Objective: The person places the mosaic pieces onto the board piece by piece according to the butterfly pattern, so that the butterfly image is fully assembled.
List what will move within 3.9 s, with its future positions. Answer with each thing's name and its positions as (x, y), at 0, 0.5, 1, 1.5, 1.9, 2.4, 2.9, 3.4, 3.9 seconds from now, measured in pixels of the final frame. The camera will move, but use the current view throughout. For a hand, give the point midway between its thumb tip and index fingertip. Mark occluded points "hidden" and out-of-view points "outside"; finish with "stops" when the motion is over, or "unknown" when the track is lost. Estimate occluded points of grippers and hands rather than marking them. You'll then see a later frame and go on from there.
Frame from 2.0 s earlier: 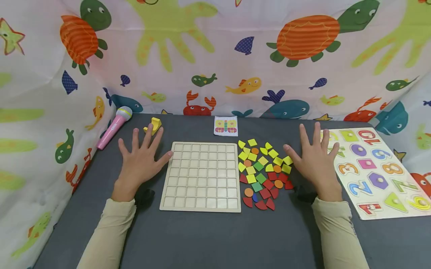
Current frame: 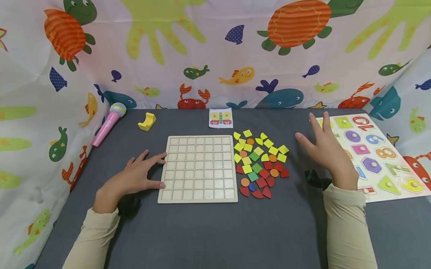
yellow quarter-circle mosaic piece: (237, 135) (237, 135) (237, 135) (237, 135) (237, 135) (237, 135) (235, 135) (238, 131) (226, 123)
right hand: (303, 124) (314, 124) (316, 124) (279, 122) (258, 122) (238, 126) (235, 135) (238, 130) (227, 120)

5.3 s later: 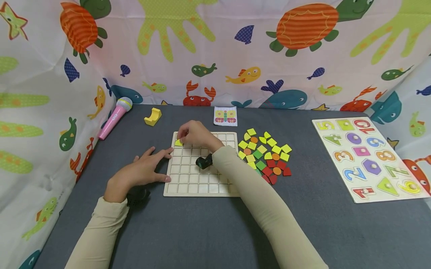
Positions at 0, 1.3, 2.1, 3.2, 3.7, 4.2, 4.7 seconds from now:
yellow square mosaic piece: (251, 132) hidden (251, 131) (219, 130) (195, 135) (187, 142) (186, 143)
right hand: (182, 140) (225, 126) (252, 131) (221, 128) (197, 134) (189, 140) (190, 141)

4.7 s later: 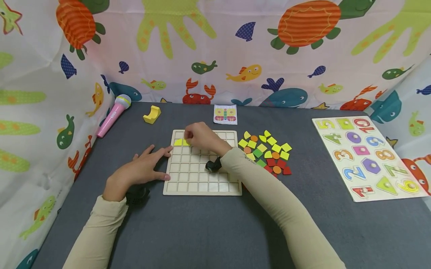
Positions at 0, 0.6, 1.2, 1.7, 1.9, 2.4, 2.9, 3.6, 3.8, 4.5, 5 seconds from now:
yellow quarter-circle mosaic piece: (246, 134) (247, 135) (247, 135) (247, 130) (243, 125) (231, 124) (217, 128) (201, 135) (198, 139) (194, 142) (195, 142)
right hand: (189, 140) (218, 131) (244, 134) (249, 130) (246, 124) (233, 124) (220, 128) (203, 135) (200, 138) (195, 141) (199, 141)

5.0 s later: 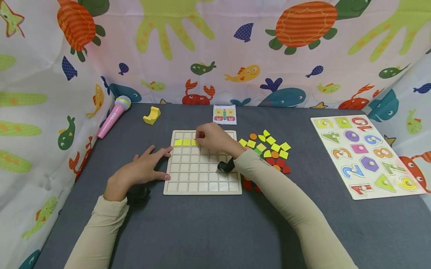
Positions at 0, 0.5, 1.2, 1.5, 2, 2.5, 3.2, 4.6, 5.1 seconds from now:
orange round mosaic piece: (253, 137) (253, 137) (253, 137) (252, 136) (249, 132) (228, 130) (206, 140) stops
right hand: (199, 141) (223, 133) (250, 133) (253, 136) (250, 130) (230, 128) (209, 139) (226, 136) (252, 133)

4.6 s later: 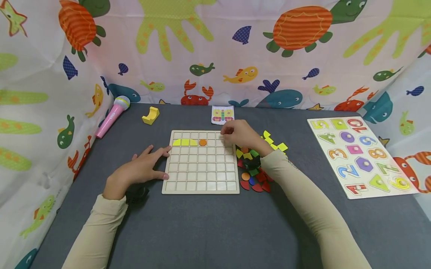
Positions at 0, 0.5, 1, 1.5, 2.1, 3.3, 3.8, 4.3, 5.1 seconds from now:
yellow quarter-circle mosaic piece: hidden hidden (259, 138) (257, 129) (225, 130) (210, 143) stops
right hand: (224, 136) (250, 133) (259, 139) (256, 128) (227, 129) (212, 142) (218, 142) (238, 133) (249, 142)

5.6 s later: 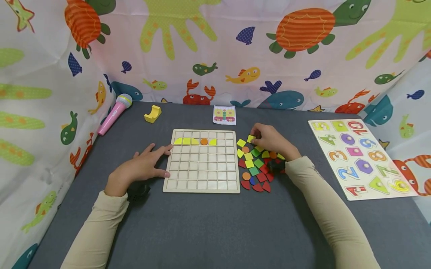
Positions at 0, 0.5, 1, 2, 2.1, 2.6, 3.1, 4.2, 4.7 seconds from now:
yellow square mosaic piece: (251, 139) (240, 131) (223, 137) (220, 142) stops
yellow quarter-circle mosaic piece: (268, 132) (268, 132) (268, 132) (268, 132) (268, 132) (268, 132) (268, 132) (263, 133) (242, 130)
right hand: (252, 139) (242, 130) (227, 136) (223, 140) (225, 139) (239, 139) (259, 132) (264, 132) (246, 131)

